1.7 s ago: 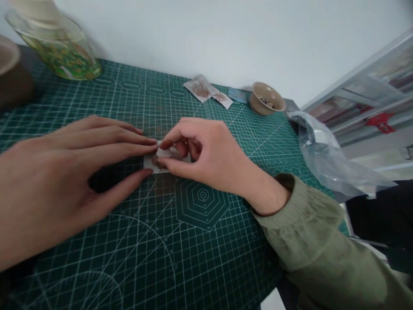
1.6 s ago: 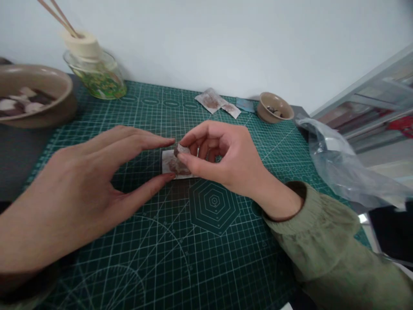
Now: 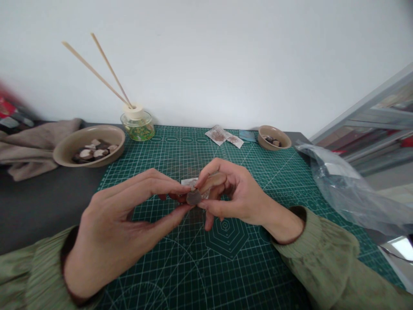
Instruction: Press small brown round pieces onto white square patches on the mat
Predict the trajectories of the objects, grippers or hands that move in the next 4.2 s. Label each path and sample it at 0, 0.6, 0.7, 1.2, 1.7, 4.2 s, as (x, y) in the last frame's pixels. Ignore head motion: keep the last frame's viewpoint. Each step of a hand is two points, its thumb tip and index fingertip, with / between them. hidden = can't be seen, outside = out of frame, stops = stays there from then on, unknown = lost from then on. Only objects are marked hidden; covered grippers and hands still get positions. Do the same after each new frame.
small brown round piece: (194, 197) (194, 197) (193, 196) (200, 189) (202, 189) (204, 185)
white patch with brown stain: (190, 183) (190, 183) (190, 183) (196, 193) stops
right hand: (198, 232)/(199, 188) (200, 230)/(198, 187) (198, 224)/(196, 187) (200, 194)/(201, 188) (201, 192)/(202, 191) (193, 195)/(201, 186)

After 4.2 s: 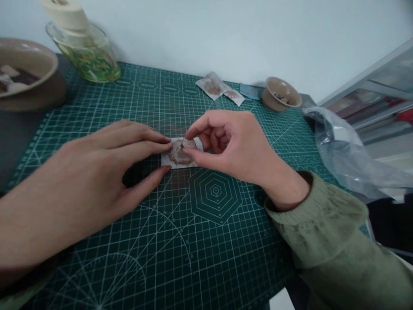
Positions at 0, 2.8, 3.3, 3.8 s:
small brown round piece: (188, 144) (181, 161) (181, 161) (198, 144)
right hand: (174, 156)/(185, 146) (179, 167)/(186, 158) (179, 171)/(185, 157) (188, 154)/(193, 148)

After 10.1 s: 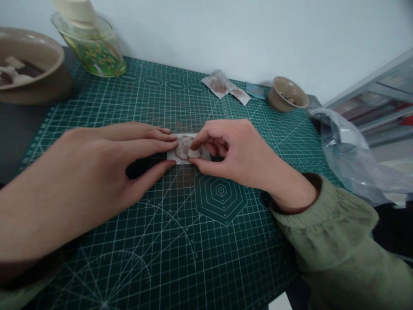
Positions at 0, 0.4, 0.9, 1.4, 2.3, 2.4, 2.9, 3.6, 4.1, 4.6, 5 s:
small brown round piece: (194, 152) (182, 144) (180, 151) (166, 128) (154, 116) (156, 119) (159, 124) (161, 128) (162, 127) (162, 128) (156, 122)
white patch with brown stain: (186, 149) (172, 151) (172, 151) (187, 148) (158, 21) (158, 21) (174, 50) (190, 78) stops
blue-backed white stained patch: (256, 90) (256, 90) (256, 90) (256, 90) (256, 90) (256, 90) (256, 90) (252, 87) (252, 89) (251, 89) outside
left hand: (171, 162)/(176, 149) (178, 156)/(187, 140) (174, 154)/(176, 149) (165, 136)/(159, 126) (150, 122)/(148, 110) (151, 123)/(150, 112) (154, 129)/(154, 119) (157, 132)/(158, 121) (159, 134)/(158, 123) (158, 133)/(158, 122) (155, 126)/(153, 116)
right hand: (189, 159)/(190, 157) (171, 177)/(184, 140) (182, 182)/(180, 143) (194, 163)/(194, 133) (243, 49)/(243, 40) (246, 64)/(252, 53) (195, 95)/(196, 77) (243, 94)/(246, 80) (244, 98)/(248, 85) (244, 93)/(248, 81) outside/(280, 17)

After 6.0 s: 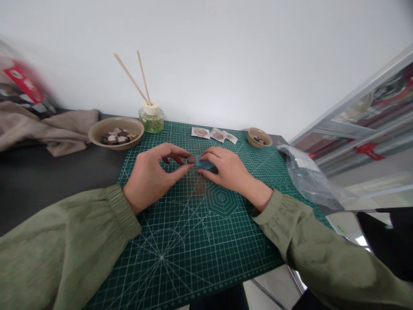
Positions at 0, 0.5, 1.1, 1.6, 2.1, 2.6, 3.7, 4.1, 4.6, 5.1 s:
small brown round piece: (192, 159) (191, 158) (191, 158) (191, 158) (191, 158) (191, 158) (208, 168) (203, 175) stops
blue-backed white stained patch: (205, 164) (205, 176) (205, 176) (198, 179) (205, 173) (206, 180) (201, 179) (199, 178) stops
left hand: (191, 163)/(189, 157) (192, 162)/(190, 157) (192, 163)/(190, 156) (191, 162)/(189, 156) (192, 162)/(190, 156) (192, 162)/(190, 156) (200, 184)/(201, 171) (196, 184)/(199, 174) (195, 183)/(200, 172) (193, 182)/(198, 172)
right hand: (197, 171)/(199, 165) (216, 159)/(220, 167) (208, 182)/(193, 164) (203, 185)/(192, 160) (207, 174)/(199, 164) (206, 185)/(206, 162) (205, 172)/(203, 171) (201, 178)/(202, 175) stops

